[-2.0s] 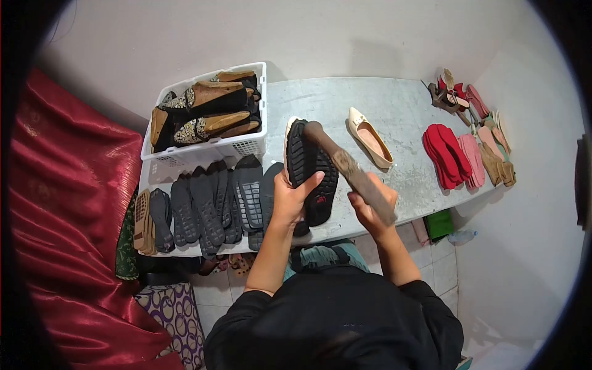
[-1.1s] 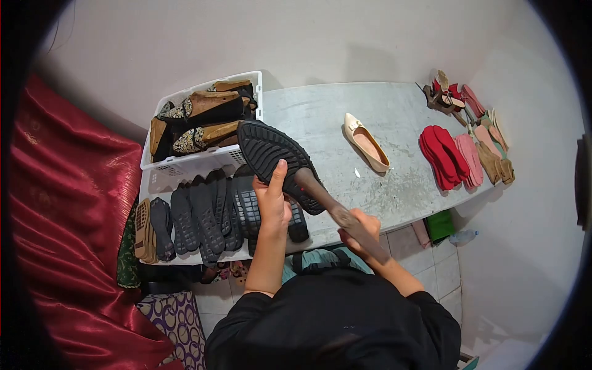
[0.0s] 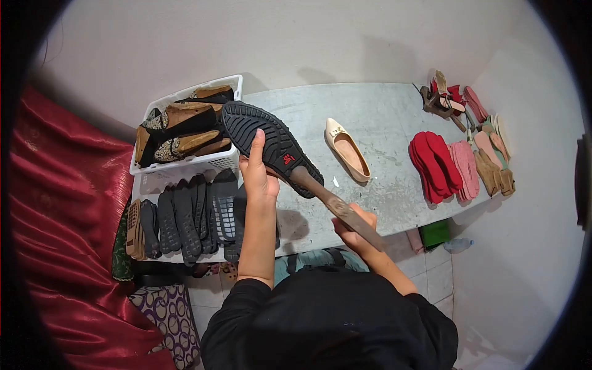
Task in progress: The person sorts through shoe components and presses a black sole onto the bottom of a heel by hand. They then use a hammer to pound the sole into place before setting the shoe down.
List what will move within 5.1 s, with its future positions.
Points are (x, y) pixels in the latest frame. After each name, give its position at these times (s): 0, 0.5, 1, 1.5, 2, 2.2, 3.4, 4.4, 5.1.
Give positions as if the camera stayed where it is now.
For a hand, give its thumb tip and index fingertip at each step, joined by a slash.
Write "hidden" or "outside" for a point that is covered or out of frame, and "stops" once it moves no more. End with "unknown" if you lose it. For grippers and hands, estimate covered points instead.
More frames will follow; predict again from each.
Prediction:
cream flat shoe with black sole: (272, 148) (289, 157) (317, 168) (298, 157) (328, 174) (328, 181) (330, 193) (329, 190) (307, 182)
wooden-handled hammer: (344, 213) (366, 209) (367, 198) (369, 221) (382, 216) (384, 217) (380, 204) (372, 199) (365, 223)
left hand: (261, 133)/(257, 128) (279, 143)/(275, 137) (309, 153)/(305, 149) (284, 142)/(282, 136) (324, 160)/(320, 155) (323, 170)/(319, 164) (342, 201)/(337, 193) (337, 194)/(332, 187) (310, 179)/(304, 172)
right hand: (329, 224)/(338, 213) (353, 224)/(359, 215) (366, 210)/(373, 204) (369, 232)/(374, 224) (373, 229)/(379, 221) (372, 231)/(378, 221) (367, 218)/(373, 208) (361, 217)/(370, 207) (362, 232)/(370, 223)

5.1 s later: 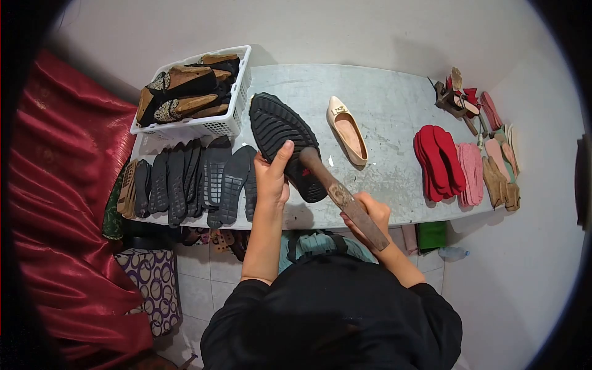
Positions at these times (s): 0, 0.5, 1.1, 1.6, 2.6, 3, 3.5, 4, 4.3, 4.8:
cream flat shoe with black sole: (287, 145) (274, 144) (250, 151) (246, 147) (207, 148) (205, 155) (213, 159) (226, 154) (251, 152) (275, 131)
wooden-handled hammer: (345, 200) (337, 209) (341, 174) (329, 184) stops
left hand: (289, 142)/(285, 136) (257, 133)/(257, 126) (234, 140)/(231, 138) (231, 134)/(228, 132) (193, 135)/(203, 133) (192, 142)/(202, 139) (195, 145)/(190, 147) (213, 160)/(210, 143) (238, 165)/(237, 151) (256, 111)/(255, 106)
right hand: (341, 211)/(351, 203) (339, 221)/(347, 213) (342, 184)/(352, 181) (328, 191)/(337, 183) (254, 177)/(241, 169) (245, 179)/(233, 173) (242, 182)/(231, 177) (258, 173)/(247, 163) (283, 167)/(272, 154) (313, 142)/(317, 131)

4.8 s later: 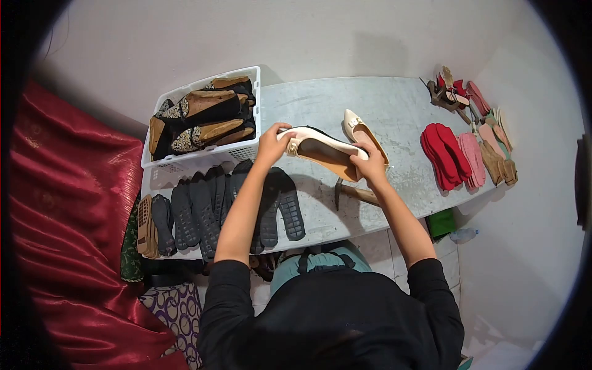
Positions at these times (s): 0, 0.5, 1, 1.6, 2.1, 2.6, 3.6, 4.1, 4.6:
cream flat shoe with black sole: (324, 151) (314, 137) (300, 118) (290, 107) (292, 110) (292, 111) (287, 109) stops
cream pointed flat shoe: (364, 135) (364, 135) (364, 135) (364, 135) (364, 135) (364, 135) (361, 135) (364, 145) (349, 176)
black sole with red logo: (269, 211) (269, 211) (269, 211) (269, 211) (269, 211) (269, 211) (269, 211) (265, 197) (266, 197)
left hand: (292, 133)/(289, 128) (307, 111)/(299, 108) (303, 96)/(291, 81) (297, 90)/(287, 77) (298, 90)/(292, 82) (294, 88)/(290, 81) (303, 132)/(297, 125) (280, 186)/(277, 183) (288, 208)/(274, 193)
right hand: (352, 157)/(353, 145) (333, 152)/(331, 154) (307, 131)/(311, 132) (288, 120)/(296, 123) (290, 123)/(301, 123) (289, 124)/(299, 117) (362, 143)/(376, 126) (360, 147)/(358, 140) (358, 183)/(329, 172)

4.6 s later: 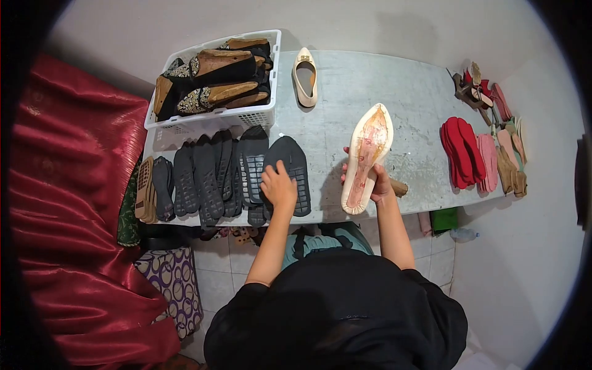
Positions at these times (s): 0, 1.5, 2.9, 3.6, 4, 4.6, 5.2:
cream pointed flat shoe: (367, 157) (338, 159) (327, 158) (357, 138) (372, 142) (380, 155) (381, 161)
black sole with red logo: (274, 166) (265, 160) (205, 179) (344, 149) (371, 150) (377, 161) (386, 180)
left hand: (297, 181)/(283, 164) (271, 181)/(244, 154) (200, 183)/(194, 166) (336, 159)/(319, 138) (361, 161)/(345, 138) (367, 167)/(349, 145) (376, 164)/(366, 152)
right hand: (379, 167)/(347, 150) (351, 175)/(325, 152) (334, 160)/(313, 146) (362, 159)/(339, 148) (379, 153)/(357, 144) (390, 154)/(362, 156) (394, 186)/(362, 178)

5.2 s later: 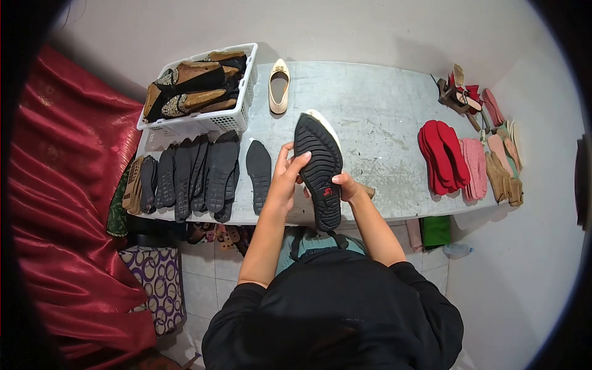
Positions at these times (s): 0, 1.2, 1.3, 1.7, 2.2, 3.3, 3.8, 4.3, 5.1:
wooden-handled hammer: (366, 191) (366, 191) (366, 191) (366, 191) (366, 191) (335, 179) (349, 179) stops
cream pointed flat shoe: (329, 157) (270, 163) (266, 161) (256, 155) (257, 159) (241, 159) (278, 148) (309, 141) (325, 141)
black sole with red logo: (319, 170) (273, 166) (269, 163) (257, 156) (256, 163) (233, 164) (278, 154) (308, 147) (325, 146)
left hand: (307, 154)/(304, 145) (257, 131)/(257, 132) (254, 130)/(256, 129) (247, 137)/(246, 134) (258, 151)/(249, 136) (223, 150)/(230, 151) (279, 154)/(274, 151) (305, 146)/(297, 147) (329, 145)/(317, 142)
right hand: (335, 180)/(307, 173) (273, 197)/(277, 156) (269, 192)/(274, 154) (257, 185)/(266, 150) (269, 152)/(265, 149) (341, 195)/(354, 179) (278, 144)/(286, 128) (316, 129)/(319, 118) (333, 115)/(329, 120)

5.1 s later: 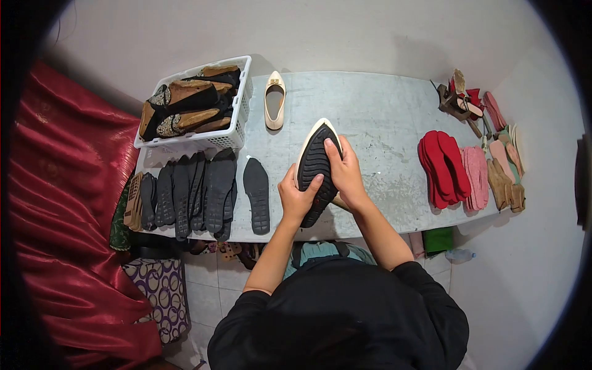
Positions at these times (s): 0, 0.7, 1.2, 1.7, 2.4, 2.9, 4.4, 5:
wooden-handled hammer: (340, 203) (335, 197) (343, 171) (315, 175) (284, 177) (266, 194) (247, 208) (243, 192)
cream pointed flat shoe: (318, 169) (296, 178) (286, 184) (280, 181) (232, 178) (212, 184) (208, 186) (217, 187)
black sole with red logo: (318, 174) (295, 182) (286, 188) (282, 183) (236, 180) (216, 187) (211, 189) (219, 190)
left hand: (322, 174)/(311, 168) (290, 175)/(290, 176) (282, 184)/(280, 183) (277, 176)/(273, 177) (230, 178)/(229, 177) (210, 186)/(209, 181) (203, 185)/(204, 181) (210, 186)/(212, 183)
right hand: (327, 142)/(323, 146) (342, 209)/(353, 192) (347, 190)/(356, 196) (324, 201)/(332, 201) (282, 209)/(289, 200) (258, 229)/(263, 214) (243, 235)/(256, 226) (239, 228)/(249, 227)

